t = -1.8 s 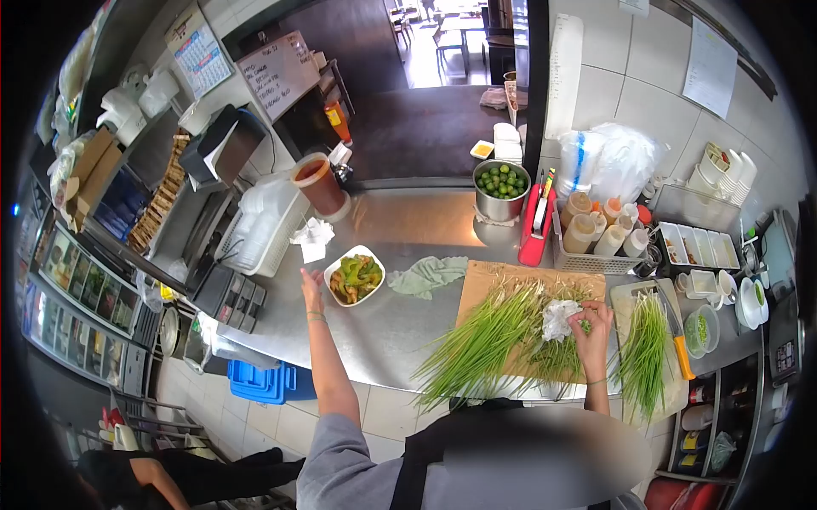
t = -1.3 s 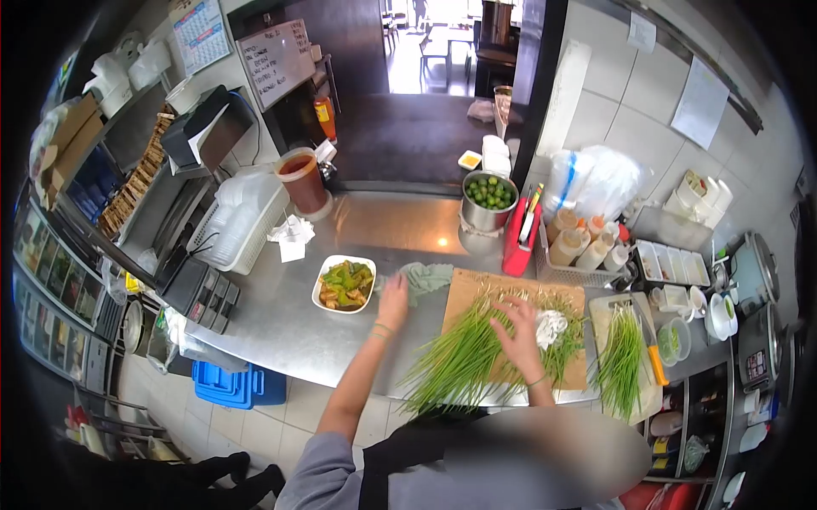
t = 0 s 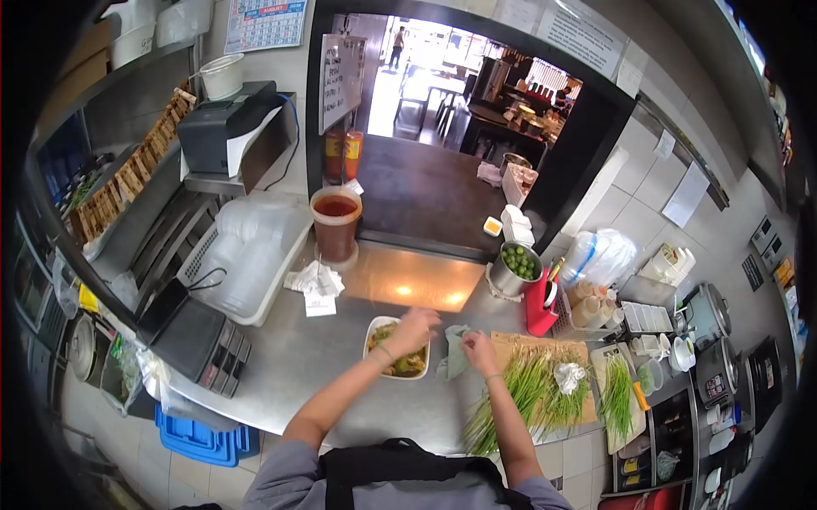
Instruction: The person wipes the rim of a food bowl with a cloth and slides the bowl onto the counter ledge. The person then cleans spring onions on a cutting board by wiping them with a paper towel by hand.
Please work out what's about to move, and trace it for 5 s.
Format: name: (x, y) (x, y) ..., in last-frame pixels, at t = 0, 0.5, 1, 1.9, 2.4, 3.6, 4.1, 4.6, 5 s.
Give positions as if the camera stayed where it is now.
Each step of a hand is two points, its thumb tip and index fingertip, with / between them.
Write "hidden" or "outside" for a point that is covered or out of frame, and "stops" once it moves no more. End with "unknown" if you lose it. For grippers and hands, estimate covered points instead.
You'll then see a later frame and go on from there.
pale green cloth: (454, 353) (469, 353) (469, 354) (481, 356) (480, 350) (445, 339) stops
left hand: (432, 332)/(439, 324) (473, 340)/(472, 332) (484, 335)/(485, 325) (490, 345)/(489, 338) (398, 297)/(395, 298) (387, 316)/(389, 316) (385, 318)/(383, 320) stops
right hand: (463, 345)/(465, 343) (477, 340)/(483, 328) (485, 341)/(486, 326) (499, 343)/(499, 336) (508, 322)/(508, 320) (428, 327)/(422, 327) (439, 345)/(432, 342) (442, 350)/(435, 348) (436, 355)/(428, 353)

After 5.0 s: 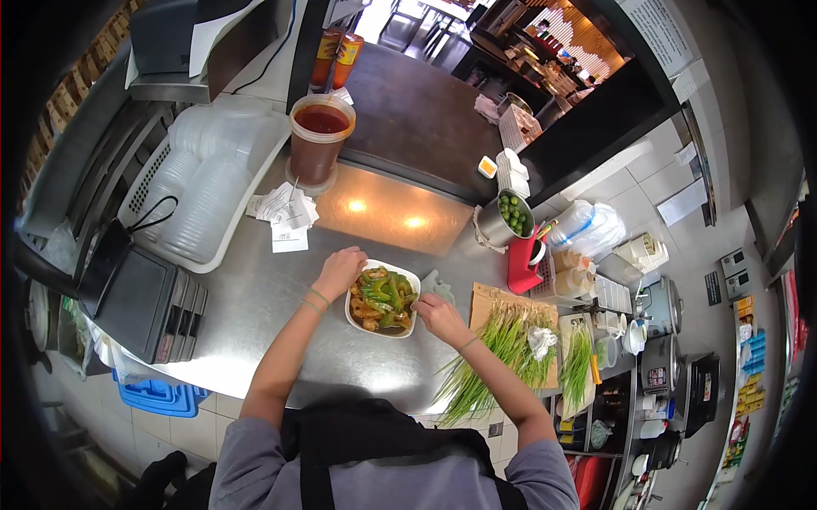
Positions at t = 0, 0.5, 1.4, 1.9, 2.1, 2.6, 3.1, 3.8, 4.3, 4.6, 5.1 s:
white bowl of stir-fry: (383, 300) (380, 298) (363, 288) (358, 289) (358, 289) (357, 289) (358, 292) (358, 293) (362, 292) (365, 297) (367, 306)
pale green cloth: (434, 289) (435, 301) (455, 307) (445, 304) (420, 292) (415, 293) (425, 282) (422, 289) (426, 305) (426, 305) (419, 308)
left hand: (364, 262)/(362, 263) (355, 266)/(352, 267) (323, 282)/(322, 286) (322, 250)/(321, 244) (337, 247)/(347, 247) (338, 250)/(346, 250) (337, 253)/(345, 253) (333, 255)/(342, 254) (319, 269)/(327, 264) (304, 276)/(312, 281) (369, 258)/(368, 260)
right hand: (424, 311)/(415, 308) (424, 322)/(418, 321) (491, 304)/(493, 296) (441, 271)/(445, 269) (404, 264)/(405, 259) (406, 274)/(397, 269) (406, 290)/(398, 279) (400, 314)/(394, 310) (442, 305)/(437, 302) (450, 299)/(452, 295) (398, 277)/(398, 274)

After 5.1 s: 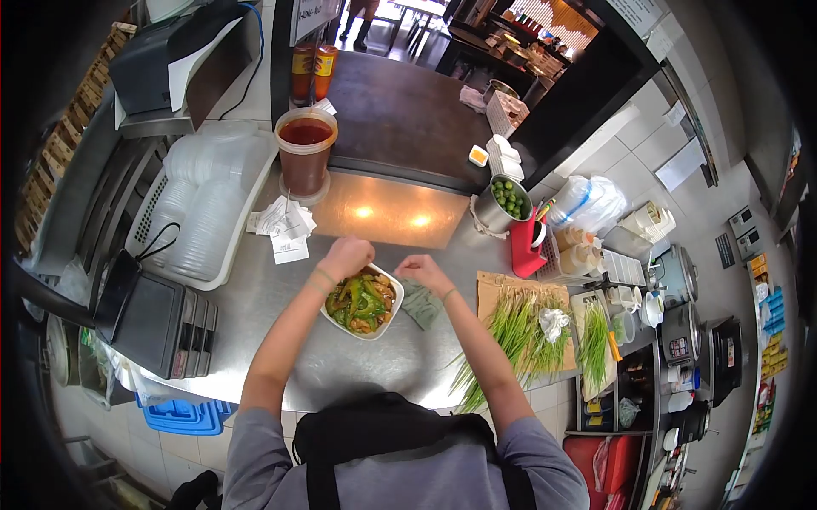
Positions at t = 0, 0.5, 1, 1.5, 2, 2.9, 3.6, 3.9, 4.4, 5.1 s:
white bowl of stir-fry: (361, 301) (362, 303) (365, 305) (367, 304) (375, 290) (446, 255) (446, 255) (425, 247) (411, 217) (410, 137)
pale green cloth: (420, 301) (416, 311) (443, 305) (414, 313) (414, 325) (398, 322) (383, 307) (383, 319) stops
left hand: (367, 258)/(366, 260) (366, 257)/(364, 259) (394, 273)/(395, 274) (382, 265)/(382, 260) (334, 248)/(340, 245) (350, 299)/(346, 288) (351, 277)/(360, 276) (339, 287)/(339, 283) stops
right hand: (398, 274)/(398, 271) (414, 303)/(408, 299) (439, 289)/(444, 281) (399, 294)/(392, 286) (400, 309)/(392, 303) (400, 303)/(387, 298) (390, 291)/(374, 287) (394, 284)/(399, 280) (413, 246)/(419, 244) (410, 157)/(408, 158)

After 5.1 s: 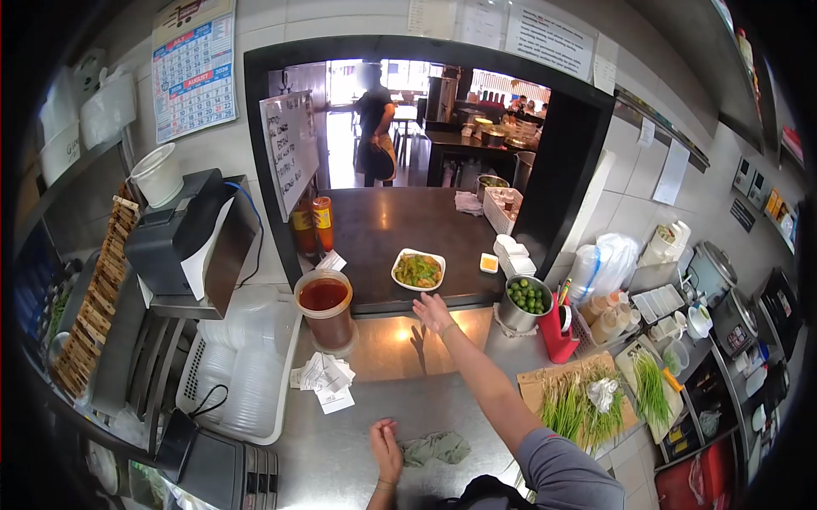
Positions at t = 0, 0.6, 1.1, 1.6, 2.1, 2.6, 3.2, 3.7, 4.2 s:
pale green cloth: (434, 449) (452, 466) (483, 436) (465, 434) stops
crumpled white paper towel: (601, 394) (601, 394) (601, 394) (609, 389) (603, 396) (606, 394) (619, 382) (635, 380) (630, 381)
left hand: (387, 428)/(389, 424) (433, 470)/(427, 465) (481, 452)/(476, 440) (561, 428)/(563, 417) (546, 415)/(540, 415) (535, 412)/(530, 412) (595, 407)/(592, 406) (590, 407)/(589, 401) (546, 408)/(545, 405)
right hand: (425, 291)/(423, 290) (457, 455)/(455, 453) (568, 419)/(578, 401) (625, 391)/(627, 389) (618, 395)/(618, 392) (623, 386)/(623, 384) (637, 371)/(634, 370) (654, 367)/(651, 366) (649, 369)/(645, 366)

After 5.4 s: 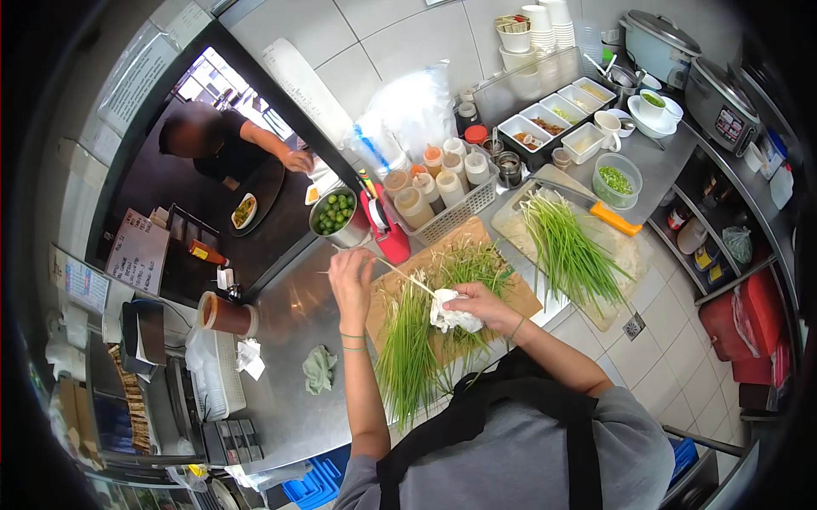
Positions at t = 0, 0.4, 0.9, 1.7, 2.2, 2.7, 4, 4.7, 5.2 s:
crumpled white paper towel: (453, 311) (484, 303) (469, 273) (444, 302) (445, 308) (459, 276) (476, 298) (461, 291) (452, 273)
single spring onion: (419, 284) (464, 278) (455, 267) (401, 278) (351, 280) (300, 306) (476, 249) (561, 238) hidden
left hand: (372, 261)/(370, 257) (376, 271)/(373, 266) (440, 260)/(443, 258) (355, 264)/(361, 260) (331, 273)/(345, 262) (278, 300)/(289, 284) (477, 226)/(489, 225) (561, 215)/(541, 218) (408, 308)/(400, 300)
right hand: (445, 305)/(441, 304) (478, 299)/(479, 297) (474, 283)/(478, 274) (434, 302)/(438, 298) (436, 307)/(443, 305) (459, 265)/(453, 268) (467, 272)/(462, 273) (459, 285)/(457, 289) (467, 282)/(457, 267)

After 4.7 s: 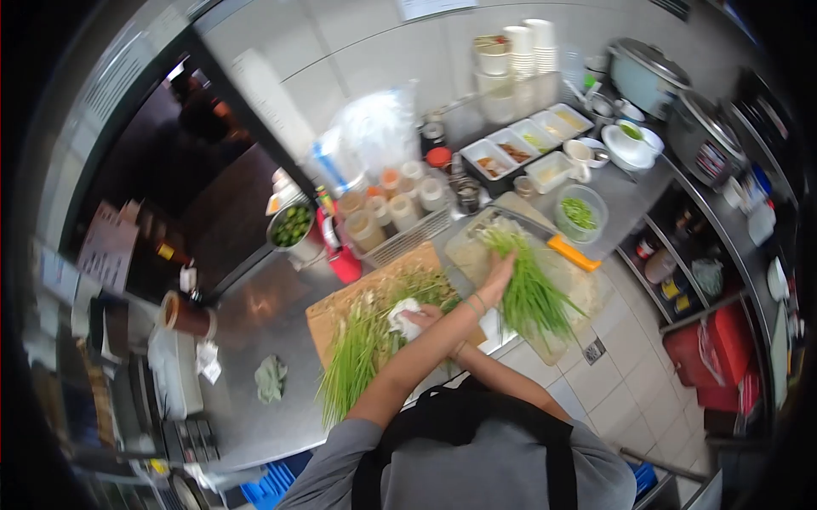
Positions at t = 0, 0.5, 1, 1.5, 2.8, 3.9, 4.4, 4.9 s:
crumpled white paper towel: (405, 317) (395, 301) (392, 312) (384, 315) (427, 295) (414, 306) stops
single spring onion: hidden hidden hidden hidden hidden hidden (333, 348) (303, 322)
left hand: (515, 248)/(495, 248) (351, 332)/(343, 323) (326, 357)/(323, 358) (360, 339)/(351, 324) (383, 354)/(377, 352) (337, 344)/(327, 337) (335, 323)/(331, 321) (282, 296)/(284, 292)
right hand: (403, 312)/(402, 315) (410, 310)/(400, 296) (393, 305)/(389, 291) (390, 307)/(391, 303) (429, 286)/(427, 283) (417, 298)/(416, 294) (415, 301)/(418, 301) (413, 299)/(419, 301)

